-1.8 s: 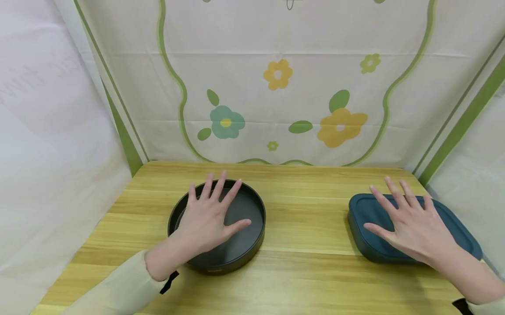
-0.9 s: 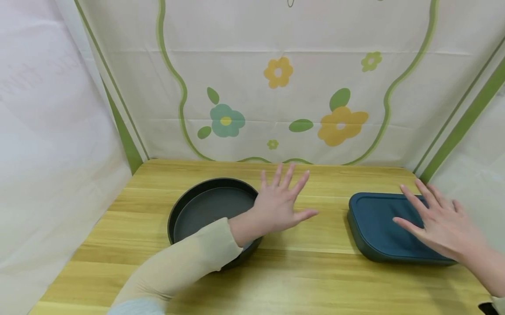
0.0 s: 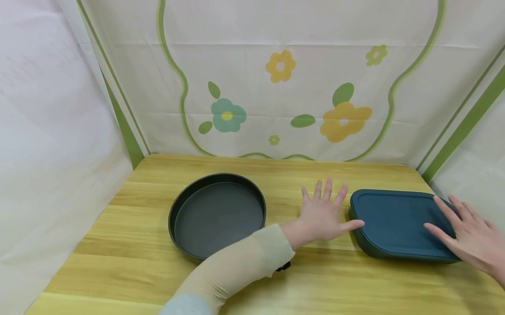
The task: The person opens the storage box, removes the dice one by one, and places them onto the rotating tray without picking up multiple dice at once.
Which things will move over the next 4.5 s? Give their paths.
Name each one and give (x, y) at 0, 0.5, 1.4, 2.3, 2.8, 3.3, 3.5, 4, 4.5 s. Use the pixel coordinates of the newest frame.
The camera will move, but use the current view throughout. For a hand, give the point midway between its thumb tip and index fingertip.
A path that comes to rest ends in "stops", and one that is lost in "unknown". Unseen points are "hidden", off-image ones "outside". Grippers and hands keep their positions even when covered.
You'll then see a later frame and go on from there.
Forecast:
dark blue storage box: (407, 235) (407, 235) (407, 235) (371, 225) (346, 221) (328, 219) (327, 218) stops
dark blue box lid: (410, 224) (410, 224) (409, 224) (372, 213) (346, 210) (329, 209) (327, 208) stops
left hand: (358, 204) (372, 218) (367, 221) (325, 208) (297, 206) (281, 207) (278, 206) (276, 202) (277, 207)
right hand: (436, 211) (450, 215) (455, 217) (410, 216) (384, 214) (366, 214) (363, 212) (361, 210) (355, 223)

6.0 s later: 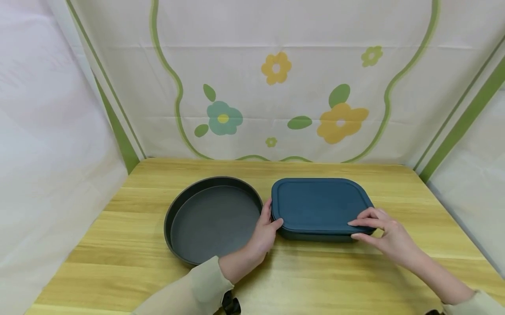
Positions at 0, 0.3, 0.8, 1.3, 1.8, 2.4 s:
dark blue box lid: (323, 206) (324, 204) (325, 201) (324, 199) (334, 187) (360, 184)
right hand: (355, 236) (357, 231) (358, 227) (360, 221) (367, 211) (383, 194)

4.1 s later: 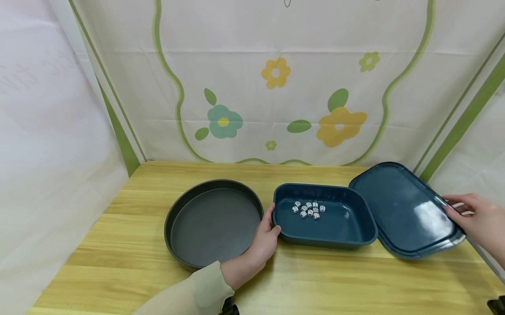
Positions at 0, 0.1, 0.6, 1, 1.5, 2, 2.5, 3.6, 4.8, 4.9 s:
dark blue box lid: (407, 209) (405, 213) (399, 221) (393, 223) stops
small white die: (322, 208) (322, 208) (322, 208) (322, 208) (322, 208) (322, 208) (322, 208) (322, 208) (319, 201) (316, 199)
right hand: (451, 205) (449, 210) (438, 228) (435, 227) (405, 206) (368, 201) (348, 201) (324, 210) (320, 203) (317, 201)

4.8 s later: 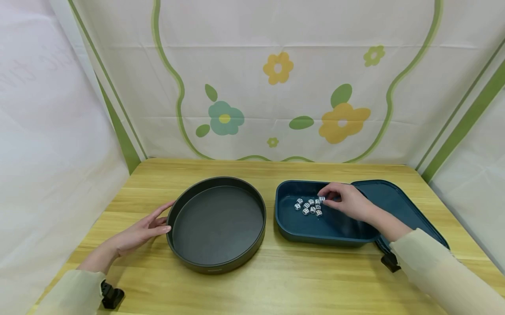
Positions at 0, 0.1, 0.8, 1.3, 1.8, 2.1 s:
small white die: (322, 199) (319, 197) (268, 199) (223, 216) (219, 225) (219, 226)
right hand: (323, 201) (320, 199) (267, 202) (221, 220) (215, 226) (222, 219)

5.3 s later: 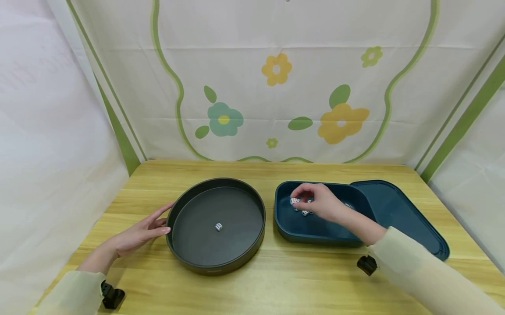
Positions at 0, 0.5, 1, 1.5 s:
small white die: (294, 200) (250, 208) (224, 217) (224, 223)
right hand: (293, 204) (248, 211) (222, 221) (222, 223)

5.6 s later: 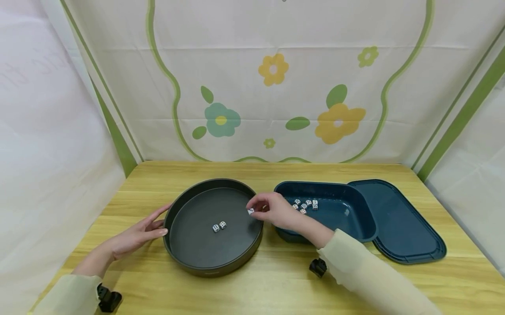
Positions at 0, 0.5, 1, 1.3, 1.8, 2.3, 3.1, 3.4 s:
small white die: (251, 211) (221, 216) (206, 231) (205, 234) stops
right hand: (248, 213) (218, 220) (202, 235) (204, 234) (228, 224) (274, 217) (318, 209) (316, 211)

